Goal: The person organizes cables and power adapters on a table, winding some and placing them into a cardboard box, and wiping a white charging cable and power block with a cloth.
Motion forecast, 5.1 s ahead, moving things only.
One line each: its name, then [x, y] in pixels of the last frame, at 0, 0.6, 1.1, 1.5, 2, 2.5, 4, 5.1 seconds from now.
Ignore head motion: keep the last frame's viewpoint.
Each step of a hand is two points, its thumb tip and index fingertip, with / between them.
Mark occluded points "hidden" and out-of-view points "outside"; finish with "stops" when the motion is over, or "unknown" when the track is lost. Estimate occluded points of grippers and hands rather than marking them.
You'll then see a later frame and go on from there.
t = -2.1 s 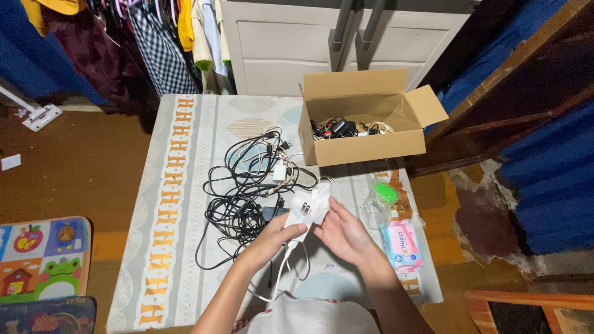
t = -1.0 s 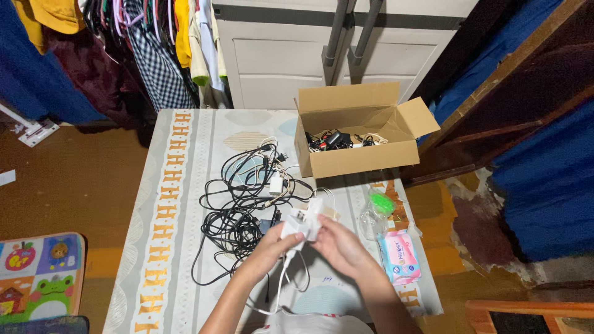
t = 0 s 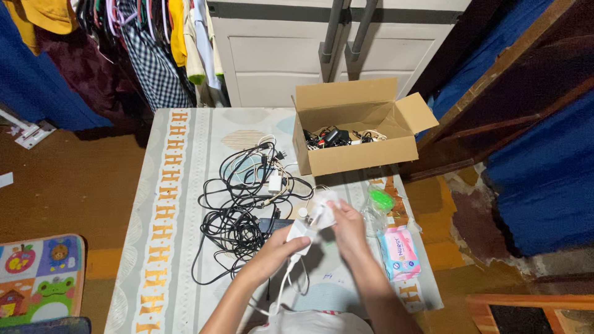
white wet wipe: [323, 211] [318, 211] [320, 219] [322, 217] [317, 213] [321, 212] [315, 220] [315, 215]
left hand: [308, 240]/[314, 238] [307, 245]/[311, 243] [307, 244]/[311, 242] [296, 235]/[308, 229] [300, 233]/[311, 230] [296, 231]/[306, 227] [302, 235]/[306, 235] [290, 224]/[302, 231]
right hand: [331, 203]/[327, 199] [321, 210]/[310, 206] [322, 214]/[317, 210] [329, 212]/[322, 202] [311, 220]/[303, 216] [324, 209]/[315, 208] [311, 220]/[302, 212] [314, 220]/[306, 209]

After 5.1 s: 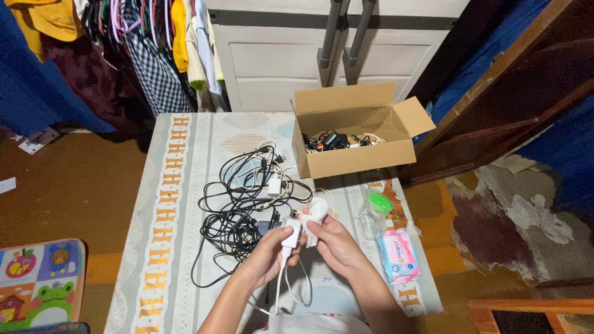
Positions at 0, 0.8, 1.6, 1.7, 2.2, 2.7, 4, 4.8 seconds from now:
white charger with cable: [291, 232] [285, 228] [290, 227] [293, 226] [291, 219] [295, 225] [289, 220] [287, 219]
white wet wipe: [314, 218] [306, 223] [323, 207] [311, 207] [296, 215] [303, 218] [280, 227] [288, 218]
left hand: [289, 226]/[301, 234] [281, 221]/[295, 228] [281, 217]/[298, 223] [280, 215]/[300, 219] [279, 210]/[297, 218] [299, 226]/[299, 220] [276, 212]/[296, 225] [282, 213]/[290, 211]
right hand: [313, 223]/[305, 212] [312, 225]/[297, 218] [331, 204]/[318, 204] [313, 214]/[313, 198] [305, 223]/[305, 217] [312, 219]/[314, 214] [295, 239]/[286, 230] [298, 238]/[291, 225]

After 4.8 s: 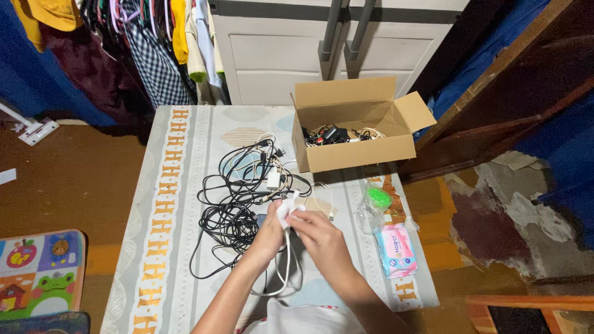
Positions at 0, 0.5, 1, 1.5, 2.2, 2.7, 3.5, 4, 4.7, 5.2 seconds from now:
white charger with cable: [287, 212] [286, 212] [296, 221] [291, 216] [291, 219] [304, 216] [306, 218] [307, 212] [305, 208] [299, 210]
white wet wipe: [288, 212] [286, 217] [298, 210] [296, 210] [297, 211] [306, 200] [318, 219] [321, 187] [310, 231] [304, 226]
left hand: [282, 207]/[290, 204] [277, 200]/[291, 206] [283, 206]/[303, 209] [273, 202]/[290, 197] [278, 205]/[295, 214] [298, 221]/[303, 207] [304, 228]/[301, 206] [297, 214]/[300, 206] [295, 208]/[298, 199] [295, 206]/[298, 200]
right hand: [298, 231]/[291, 218] [295, 235]/[288, 224] [300, 222]/[299, 205] [304, 220]/[302, 209] [295, 228]/[292, 220] [311, 206]/[307, 194] [314, 210]/[309, 210] [330, 201]/[328, 186] [317, 214]/[306, 208] [310, 220]/[302, 216]

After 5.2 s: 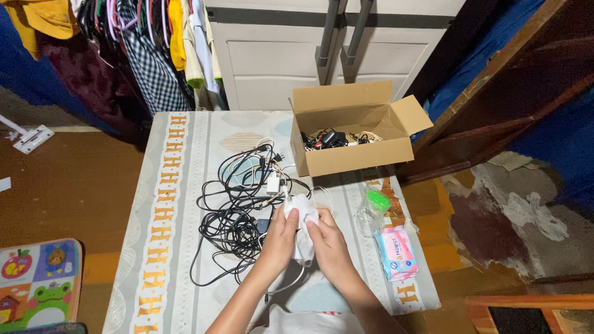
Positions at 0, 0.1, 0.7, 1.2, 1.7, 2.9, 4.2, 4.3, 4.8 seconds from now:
white charger with cable: [298, 213] [298, 210] [294, 214] [293, 208] [246, 178] [306, 211] [318, 210] [315, 210] [301, 209]
white wet wipe: [303, 229] [302, 223] [301, 250] [303, 255] [305, 255] hidden [338, 261] [338, 261] [337, 248]
left hand: [293, 210]/[297, 204] [295, 212]/[300, 209] [279, 205]/[297, 209] [276, 198]/[301, 208] [224, 173]/[250, 170] [306, 214]/[307, 195] [317, 218]/[310, 207] [315, 217]/[311, 209] [306, 212]/[306, 209]
right hand: [309, 223]/[301, 220] [309, 220]/[304, 216] [302, 229]/[296, 227] [298, 234]/[296, 239] [309, 249]/[322, 249] [308, 233]/[308, 204] [317, 224]/[315, 205] [315, 228]/[313, 205] [324, 219]/[318, 208]

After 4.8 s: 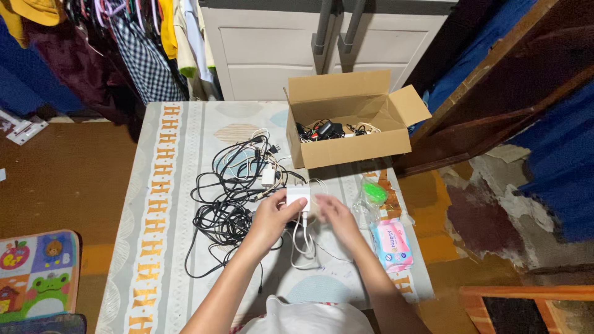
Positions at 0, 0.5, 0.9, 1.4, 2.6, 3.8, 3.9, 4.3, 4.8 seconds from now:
white charger with cable: [298, 198] [283, 188] [290, 187] [262, 175] [180, 172] [265, 184] [256, 183] [203, 165] [181, 164]
white wet wipe: [334, 237] [333, 229] [304, 231] [309, 225] [353, 226] [295, 235] [299, 235] [330, 225] [346, 234]
left hand: [303, 200]/[303, 198] [287, 191]/[289, 186] [296, 190]/[296, 186] [262, 174]/[270, 172] [175, 168]/[186, 165] [262, 182]/[273, 181] [253, 180]/[264, 177] [199, 161]/[209, 160] [177, 160]/[187, 157]
right hand: [321, 209]/[316, 197] [331, 217]/[334, 217] [307, 206]/[296, 210] [309, 212]/[312, 212] [353, 218]/[354, 218] [299, 217]/[297, 218] [302, 219]/[304, 220] [334, 226]/[335, 223] [347, 233]/[351, 233]

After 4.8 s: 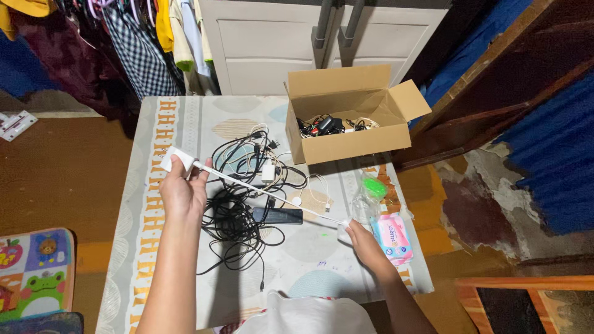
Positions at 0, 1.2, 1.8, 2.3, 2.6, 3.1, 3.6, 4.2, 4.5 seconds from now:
white charger with cable: [177, 161] [209, 171] [243, 177] [263, 189] [284, 193] [271, 189] [279, 195] [288, 200] [288, 198]
white wet wipe: [345, 231] [372, 208] hidden hidden hidden hidden hidden hidden hidden
left hand: [173, 157]/[184, 154] [200, 167]/[215, 165] [237, 174]/[251, 173] [255, 182]/[269, 187] [277, 188]/[290, 190] [267, 184]/[283, 190] [276, 191]/[289, 192] [288, 201]/[299, 198] [291, 197]/[296, 193]
right hand: [346, 229]/[350, 230] [396, 208]/[387, 201] [332, 212]/[318, 226] [323, 199]/[307, 211] [300, 224]/[296, 230] [309, 204]/[303, 197] [307, 210]/[298, 201] [308, 204]/[304, 203] [302, 210]/[298, 204]

